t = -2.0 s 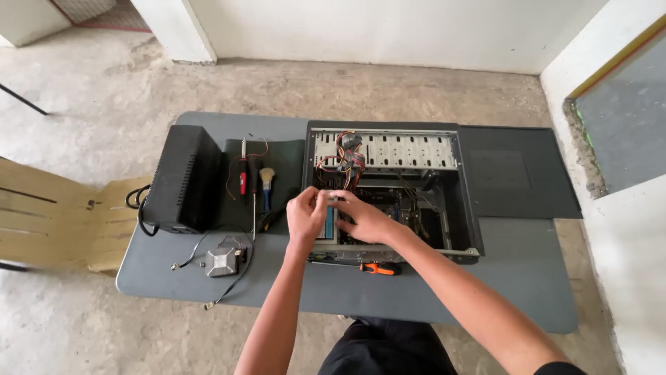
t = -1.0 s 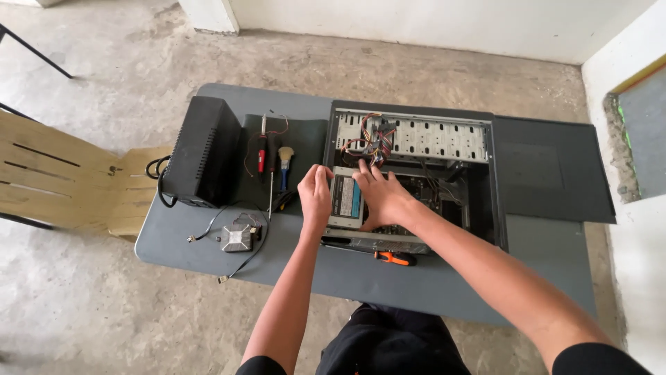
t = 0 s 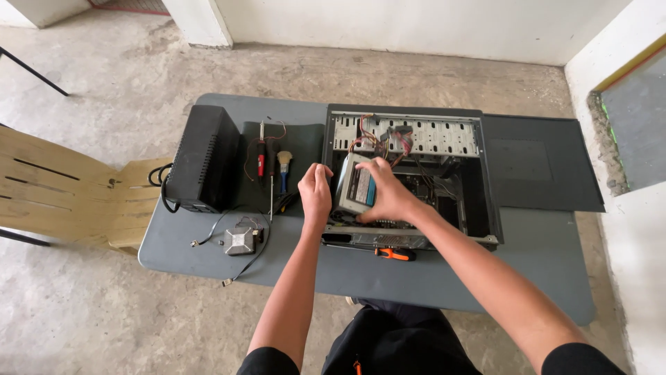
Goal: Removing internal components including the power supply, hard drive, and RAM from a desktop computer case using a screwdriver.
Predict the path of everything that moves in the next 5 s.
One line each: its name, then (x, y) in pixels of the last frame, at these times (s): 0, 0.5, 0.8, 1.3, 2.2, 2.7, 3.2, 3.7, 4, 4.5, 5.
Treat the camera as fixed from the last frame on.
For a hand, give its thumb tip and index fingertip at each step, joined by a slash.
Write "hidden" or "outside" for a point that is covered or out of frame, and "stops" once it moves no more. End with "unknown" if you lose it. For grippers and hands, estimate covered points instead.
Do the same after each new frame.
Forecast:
gray power supply with cables: (356, 187) (374, 178) (387, 186) (342, 164) (325, 154) (329, 147) stops
left hand: (319, 168)/(332, 180) (318, 168)/(328, 180) (321, 171)/(329, 180) (337, 173)/(337, 166) (351, 178)/(319, 156) (352, 174)/(315, 154) stops
right hand: (357, 223)/(356, 170) (393, 204)/(408, 152) (413, 208)/(431, 151) (366, 165)/(387, 135) (385, 133)/(373, 131) (345, 208)/(361, 222) (352, 214)/(359, 218) (349, 215)/(359, 225) (352, 211)/(363, 214) (354, 217)/(363, 218) (348, 216)/(363, 219)

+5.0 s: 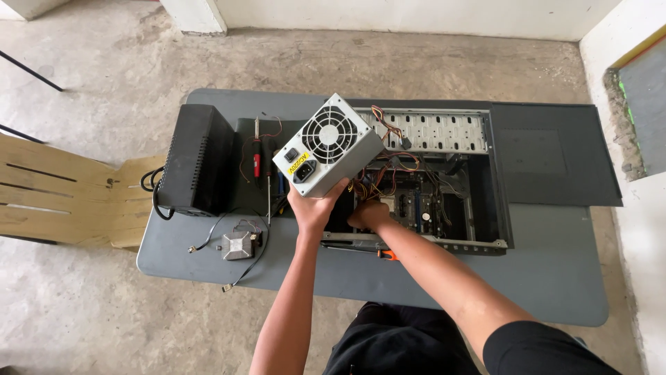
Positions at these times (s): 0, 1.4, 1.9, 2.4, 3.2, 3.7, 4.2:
gray power supply with cables: (327, 146) (315, 143) (294, 157) (214, 217) (273, 249) (274, 249) (283, 248)
left hand: (350, 184)/(309, 163) (340, 181)/(306, 163) (319, 192)/(298, 180) (231, 258)/(255, 261) (244, 271)/(262, 279) (241, 267)/(253, 276) (285, 230)/(282, 226)
right hand: (348, 217)/(365, 218) (369, 215)/(378, 224) (397, 139)/(352, 122) (213, 187)/(274, 125) (264, 234)/(279, 205) (268, 233)/(294, 205) (278, 206)/(288, 176)

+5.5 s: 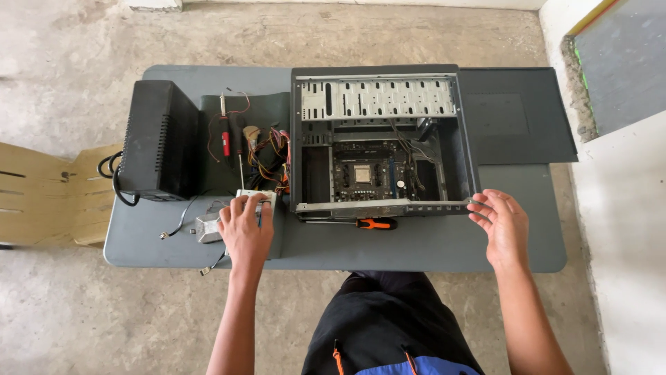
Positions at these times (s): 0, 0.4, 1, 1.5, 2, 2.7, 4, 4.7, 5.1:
bunch of thin black cables: (410, 152) (410, 152) (410, 152) (413, 154) (410, 156) (417, 159) (416, 168) (415, 164) (418, 160)
left hand: (266, 204)/(264, 200) (358, 195)/(346, 184) (353, 213)/(347, 204) (332, 146)/(330, 120) (332, 147)/(329, 120) (335, 147)/(329, 119) (333, 147)/(329, 120) stops
right hand: (491, 194)/(487, 192) (417, 203)/(416, 197) (419, 209)/(418, 207) (412, 167)/(419, 164) (406, 165)/(417, 171) (421, 141)/(424, 160) (410, 190)/(425, 188) (409, 190)/(423, 187) (409, 189)/(438, 169)

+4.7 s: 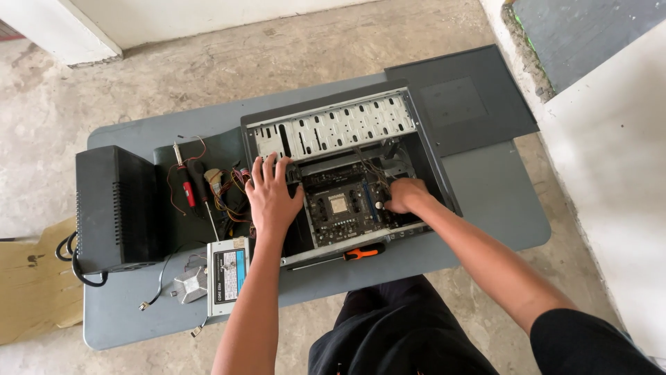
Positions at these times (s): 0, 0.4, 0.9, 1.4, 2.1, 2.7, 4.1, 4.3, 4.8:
right hand: (386, 207)/(400, 199) (386, 208)/(409, 181) (393, 220)/(403, 215) (395, 222)/(403, 215) (392, 216)/(404, 214) (385, 191)/(399, 165) (388, 190)/(401, 184) (383, 194)/(399, 187) (394, 184)/(400, 183)

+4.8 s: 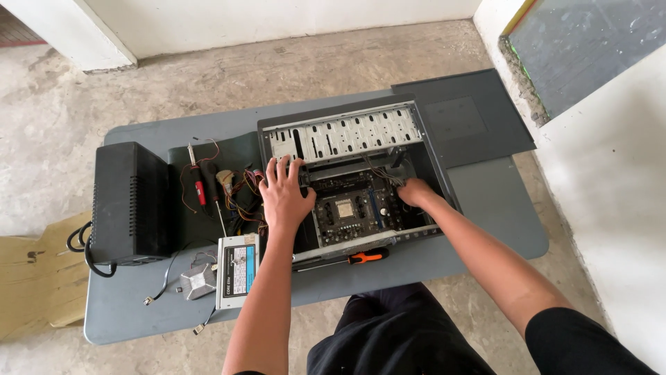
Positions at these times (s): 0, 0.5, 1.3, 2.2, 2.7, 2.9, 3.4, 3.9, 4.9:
orange and black screwdriver: (357, 258) (357, 258) (357, 258) (357, 258) (357, 258) (357, 258) (357, 258) (357, 258) (386, 279)
right hand: (398, 192)/(403, 191) (397, 194)/(403, 186) (398, 201)/(406, 200) (332, 158)/(333, 156) (333, 160)/(333, 159) (328, 169)/(339, 175) (373, 223)/(370, 247) unknown

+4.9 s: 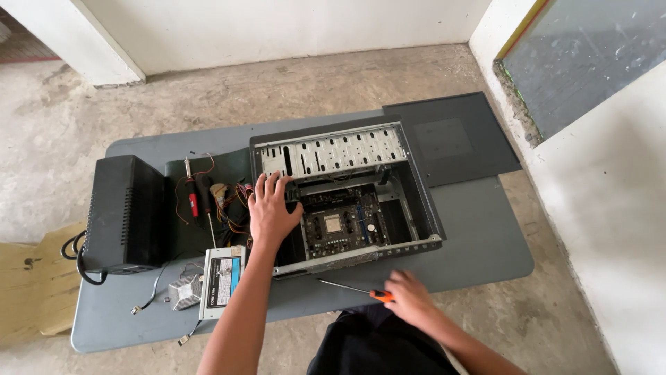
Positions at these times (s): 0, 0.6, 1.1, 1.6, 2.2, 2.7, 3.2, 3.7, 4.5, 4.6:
orange and black screwdriver: (377, 295) (466, 145) (433, 128) (433, 128) (430, 125) (431, 125) (416, 114) (418, 114) (406, 119) (407, 110)
left hand: (299, 204)/(291, 179) (390, 166)/(390, 135) (397, 169)/(395, 154) (397, 169)/(394, 156) (396, 166)/(394, 154) (397, 168)/(394, 153) (397, 167)/(393, 152) (396, 167)/(392, 155) (409, 136)/(408, 117) (415, 124)/(408, 125)
right hand: (390, 302)/(392, 295) (476, 144)/(482, 144) (445, 127)/(448, 122) (444, 126)/(448, 123) (442, 120)/(444, 119) (435, 110)/(454, 121) (417, 103)/(439, 114) (417, 103)/(443, 113) (417, 121)/(403, 117) (403, 122)/(408, 110)

